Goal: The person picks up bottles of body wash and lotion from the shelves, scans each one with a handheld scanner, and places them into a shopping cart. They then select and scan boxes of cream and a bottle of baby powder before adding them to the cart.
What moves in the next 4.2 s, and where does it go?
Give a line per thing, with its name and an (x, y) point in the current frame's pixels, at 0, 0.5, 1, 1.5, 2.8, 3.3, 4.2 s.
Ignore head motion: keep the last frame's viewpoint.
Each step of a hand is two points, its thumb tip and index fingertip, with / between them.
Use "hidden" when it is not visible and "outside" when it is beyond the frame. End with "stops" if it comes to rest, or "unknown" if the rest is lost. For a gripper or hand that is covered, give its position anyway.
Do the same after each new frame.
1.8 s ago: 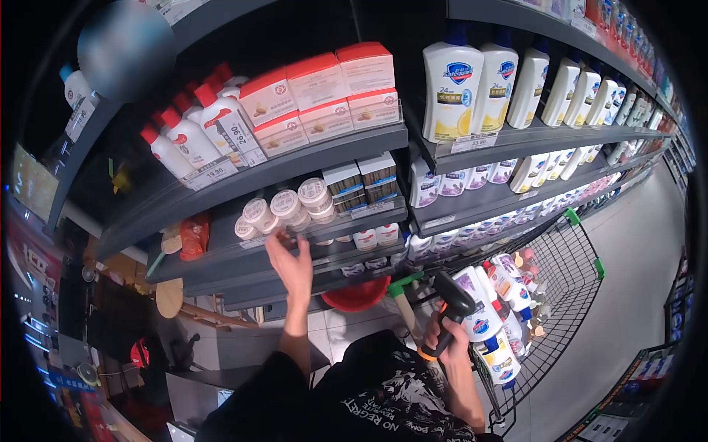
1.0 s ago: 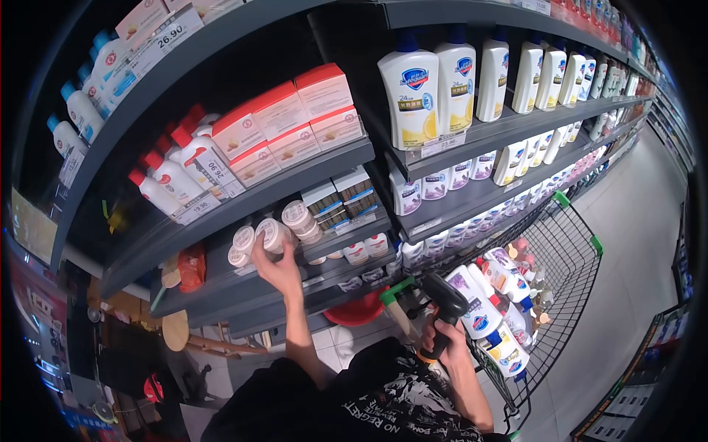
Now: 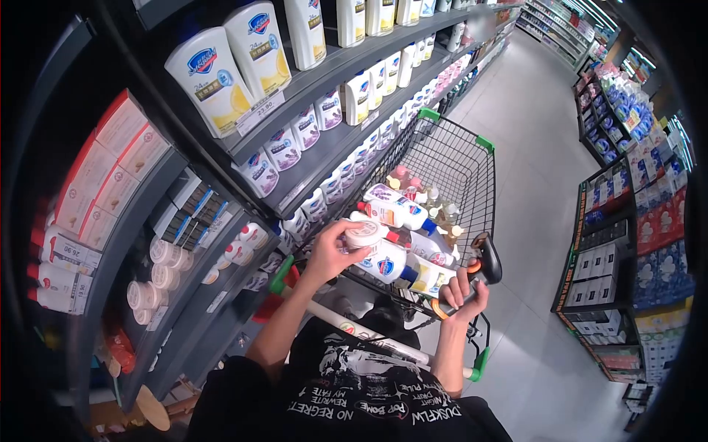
black and orange barcode scanner: (479, 269) (465, 264) (438, 261) (334, 279) (333, 295) (347, 288) (354, 271)
small pink cream jar: (363, 234) (404, 237) stops
small pink cream jar: (165, 253) (165, 253) (165, 253) (162, 250) (274, 259) (324, 221) hidden
left hand: (365, 251)/(361, 227) (408, 247)/(413, 231) (302, 232)/(300, 223) (155, 260)/(139, 256) (272, 253)/(268, 243) (340, 229)/(331, 209) (394, 231)/(389, 211)
right hand: (479, 282)/(470, 262) (464, 278)/(454, 262) (440, 276)/(425, 259) (343, 300)/(324, 285) (339, 326)/(331, 312) (352, 321)/(337, 305) (360, 293)/(342, 278)

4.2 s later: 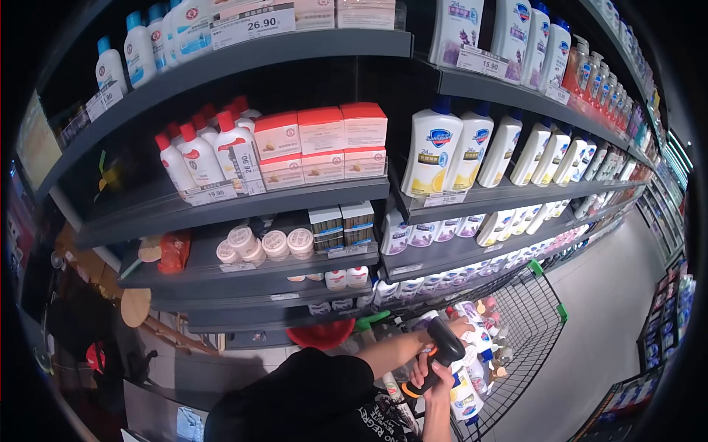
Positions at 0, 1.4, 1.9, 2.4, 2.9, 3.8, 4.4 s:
dark plaid box with blue stripe: (326, 230) (326, 230) (327, 229) (347, 279) (363, 295) (380, 306) (385, 305)
left hand: (466, 342)/(471, 325) (321, 229)/(306, 207) (327, 229)/(314, 208) (322, 280)/(327, 266) (343, 283)/(373, 279) (360, 287)/(389, 291) (364, 287)/(393, 289)

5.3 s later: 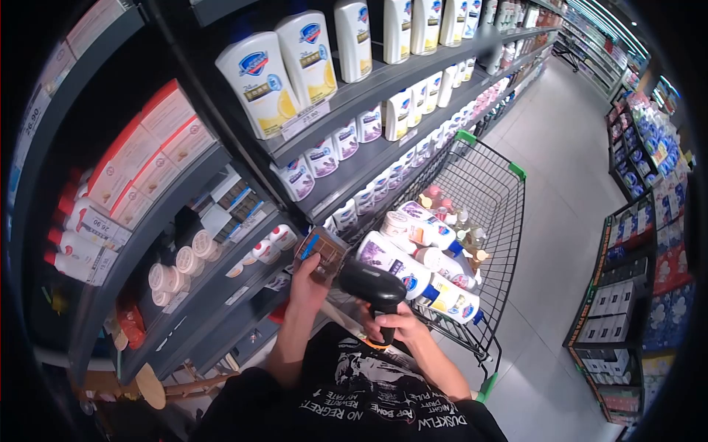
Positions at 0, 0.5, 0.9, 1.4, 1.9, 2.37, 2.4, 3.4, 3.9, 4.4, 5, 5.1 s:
black and orange barcode scanner: (375, 292) (364, 303) (367, 294) (370, 291) (371, 288) stops
dark plaid box with blue stripe: (322, 253) (416, 229) (434, 236) (435, 236) (427, 233) (417, 236) stops
dark plaid box with blue stripe: (237, 196) (237, 196) (237, 196) (237, 196) (237, 196) (237, 196) (237, 196) (234, 189) (261, 225) (280, 258) (331, 261) (331, 263)
left hand: (315, 255)/(318, 236) (415, 250)/(411, 213) (417, 247)/(425, 220) (419, 256)/(427, 228) (416, 254)/(422, 227) (378, 239)/(376, 217) (368, 238)/(365, 217) (249, 183)/(210, 189) (250, 231)/(238, 216) (245, 252)/(280, 236) (306, 258)/(328, 246) (307, 258)/(329, 246)

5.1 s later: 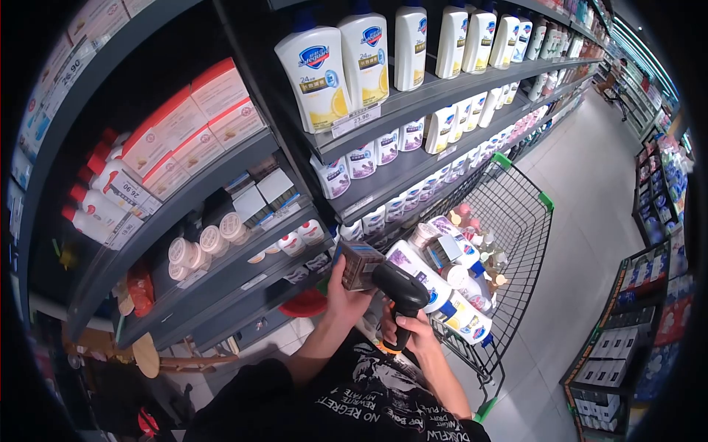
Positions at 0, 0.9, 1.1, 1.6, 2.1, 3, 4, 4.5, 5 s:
black and orange barcode scanner: (400, 293) (395, 305) (399, 303) (457, 290) (480, 277) (439, 281) (388, 275) (377, 282) (373, 275)
dark plaid box with blue stripe: (360, 265) (420, 255) (454, 275) (476, 321) (489, 353) hidden hidden hidden hidden
wire shopping cart with green corners: (469, 263) (469, 263) (469, 263) (469, 263) (469, 263) (469, 263) (472, 263) (482, 258) (479, 243)
left hand: (338, 257)/(361, 249) (426, 279)/(411, 229) (450, 297)/(457, 257) (469, 340)/(499, 341) (478, 352)/(500, 345) (353, 263)/(357, 249) (352, 278)/(353, 275) (364, 274)/(361, 266) (374, 272)/(357, 252)
right hand: (399, 322)/(391, 306) (399, 337)/(383, 318) (404, 335)/(390, 320) (456, 322)/(438, 300) (486, 310)/(466, 287) (446, 305)/(425, 288) (396, 293)/(377, 281) (384, 300)/(371, 291) (374, 298)/(366, 288)

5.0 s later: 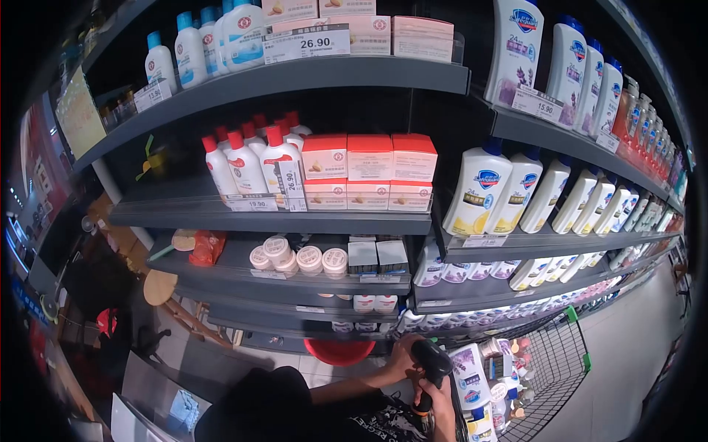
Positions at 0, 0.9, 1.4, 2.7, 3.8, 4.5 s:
black and orange barcode scanner: (431, 365) (432, 367) (437, 367) (437, 367) (478, 380) (508, 427)
white lotion bottle with red cap: (220, 171) (220, 171) (220, 171) (184, 193) (391, 310) (464, 369)
left hand: (429, 362)/(425, 341) (428, 363)/(427, 341) (319, 277)/(321, 272) (184, 198)/(170, 174) (393, 298)/(406, 288) (474, 344)/(484, 359)
right hand: (422, 382)/(419, 371) (423, 387)/(420, 370) (428, 385)/(427, 372) (430, 379)/(429, 367) (464, 405)/(460, 382) (498, 436)/(500, 422)

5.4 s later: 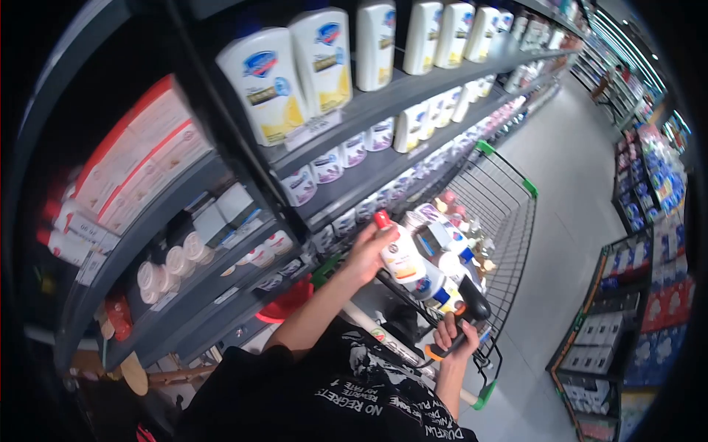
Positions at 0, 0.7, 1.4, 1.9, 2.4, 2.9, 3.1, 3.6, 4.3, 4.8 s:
black and orange barcode scanner: (470, 307) (476, 301) (468, 307) (464, 310) (455, 293) (361, 292) stops
white lotion bottle with red cap: (400, 252) (405, 273) (404, 273) (407, 277) (410, 278) (391, 271) (379, 267) (379, 267) (379, 267) hidden
white lotion bottle with red cap: (66, 246) (66, 246) (66, 246) (66, 246) (66, 246) (66, 246) (66, 246) (66, 246) (60, 252) (194, 323)
left hand: (394, 231)/(396, 226) (401, 266)/(401, 252) (389, 274)/(405, 261) (393, 278)/(408, 262) (393, 278)/(406, 258) (274, 273)/(274, 264) (193, 303)/(191, 296) (52, 285)/(44, 282) (36, 252)/(38, 252) (143, 322)/(148, 318)
right hand: (468, 324)/(459, 307) (473, 317)/(458, 310) (470, 317)/(460, 325) (466, 319)/(456, 328) (453, 309)/(443, 293) (368, 312)/(354, 296) stops

